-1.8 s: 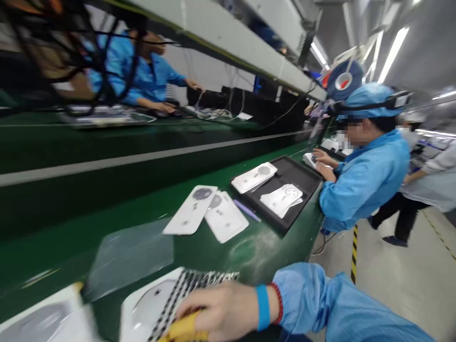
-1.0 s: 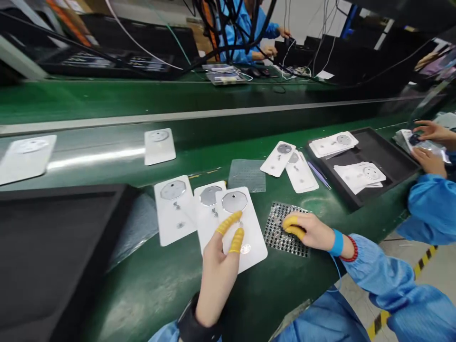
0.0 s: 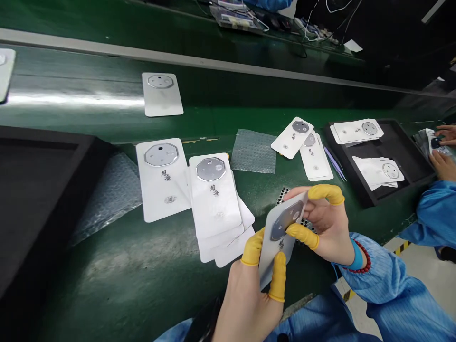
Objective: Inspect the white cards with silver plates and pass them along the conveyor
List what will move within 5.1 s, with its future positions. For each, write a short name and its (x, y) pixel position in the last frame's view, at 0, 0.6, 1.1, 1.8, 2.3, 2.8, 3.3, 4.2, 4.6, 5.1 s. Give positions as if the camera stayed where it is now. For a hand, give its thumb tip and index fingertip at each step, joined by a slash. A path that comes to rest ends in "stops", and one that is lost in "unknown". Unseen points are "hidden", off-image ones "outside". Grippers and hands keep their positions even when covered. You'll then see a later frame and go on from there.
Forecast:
black dot sticker sheet: (294, 209) (294, 209) (294, 209) (294, 209) (294, 209) (293, 217) (290, 221) (277, 222) (296, 212) (296, 212)
white card with silver plate: (279, 239) (283, 243) (285, 249) (277, 258) (273, 262) (279, 261) (284, 260) (281, 265) (269, 239) (277, 244)
left hand: (275, 256)/(270, 227) (281, 258)/(279, 226) (285, 267)/(275, 228) (282, 246)/(278, 230) (282, 244)/(272, 224) unknown
right hand: (290, 231)/(309, 202) (295, 235)/(302, 196) (289, 238)/(291, 198) (284, 236)/(279, 202) (280, 237)/(270, 206) (304, 232)/(299, 209) (315, 237)/(302, 232) (284, 240)/(279, 237) (307, 220)/(302, 219) (281, 232)/(282, 229)

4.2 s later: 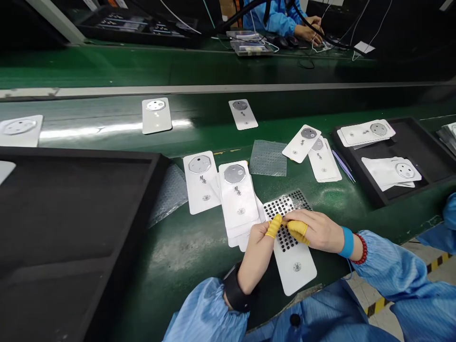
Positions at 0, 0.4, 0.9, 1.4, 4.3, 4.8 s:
black dot sticker sheet: (289, 219) (306, 211) (306, 211) (306, 211) (306, 211) (296, 206)
white card with silver plate: (291, 252) (280, 229) (285, 232) (290, 238) hidden hidden
left hand: (284, 221)/(286, 236) (279, 222)/(268, 205) (280, 242)/(284, 233) (287, 248)/(289, 240) unknown
right hand: (293, 231)/(289, 229) (311, 214)/(306, 212) (288, 222)/(288, 219) (286, 234)/(289, 206) (339, 182)/(337, 170) (307, 220)/(303, 203)

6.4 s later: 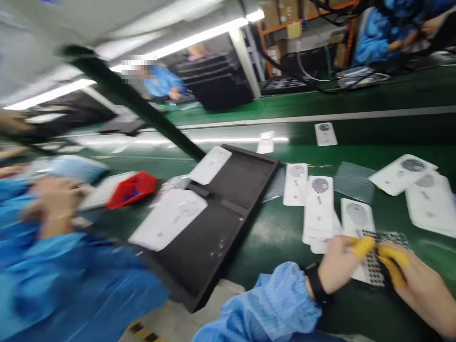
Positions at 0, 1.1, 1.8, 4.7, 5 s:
black dot sticker sheet: (385, 256) (419, 249) stops
white card with silver plate: (358, 237) (373, 254) (378, 262) (376, 254) (372, 267)
left hand: (375, 246)/(372, 253) (367, 274)/(359, 238) (367, 283)/(362, 249) unknown

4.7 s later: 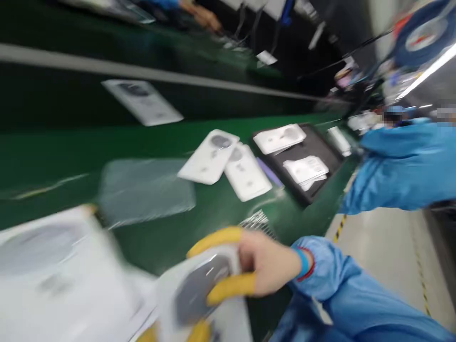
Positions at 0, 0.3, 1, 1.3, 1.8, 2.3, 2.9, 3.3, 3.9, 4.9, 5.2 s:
white card with silver plate: (207, 304) outside outside outside outside outside outside outside outside outside outside
right hand: (185, 339)/(173, 271) (205, 313)/(192, 260) (206, 326)/(193, 270) (209, 327)/(192, 272) outside/(197, 268) (216, 338)/(198, 283) (216, 328)/(195, 273) (216, 330)/(186, 280) (213, 328)/(189, 280) outside/(149, 282) outside/(134, 289)

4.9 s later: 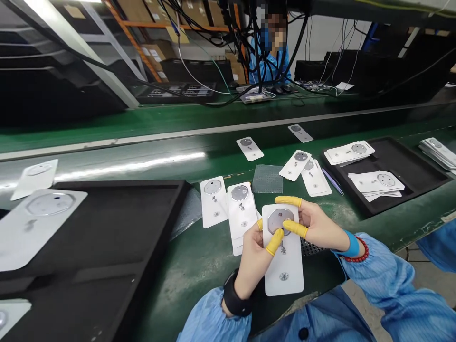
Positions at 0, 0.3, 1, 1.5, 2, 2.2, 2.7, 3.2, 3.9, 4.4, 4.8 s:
white card with silver plate: (282, 249) (277, 253) (273, 239) (273, 236) (273, 234) (276, 239) (254, 235) (260, 261) (267, 254) (264, 255) (263, 252)
white card with silver plate: (300, 133) (300, 133) (302, 129) (283, 134) (264, 138) (191, 179) (129, 227) stops
left hand: (290, 231)/(281, 222) (286, 233)/(280, 223) (273, 227)/(269, 221) unknown
right hand: (282, 227)/(273, 203) (276, 234)/(269, 204) (304, 129)/(308, 128) unknown

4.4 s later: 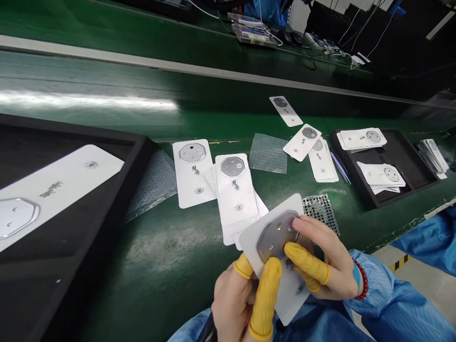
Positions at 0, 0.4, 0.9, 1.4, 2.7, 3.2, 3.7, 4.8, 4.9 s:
white card with silver plate: (279, 258) (281, 256) (279, 255) (282, 261) (254, 218) (271, 237) (274, 242) (265, 241) (264, 241)
white card with silver plate: (286, 110) (286, 110) (286, 110) (286, 110) (286, 110) (272, 89) (266, 78) (27, 197) (27, 197)
right hand: (304, 260)/(283, 257) (304, 267)/(284, 261) (304, 262)/(284, 254) (304, 260)/(280, 242) (288, 152)/(283, 129) unknown

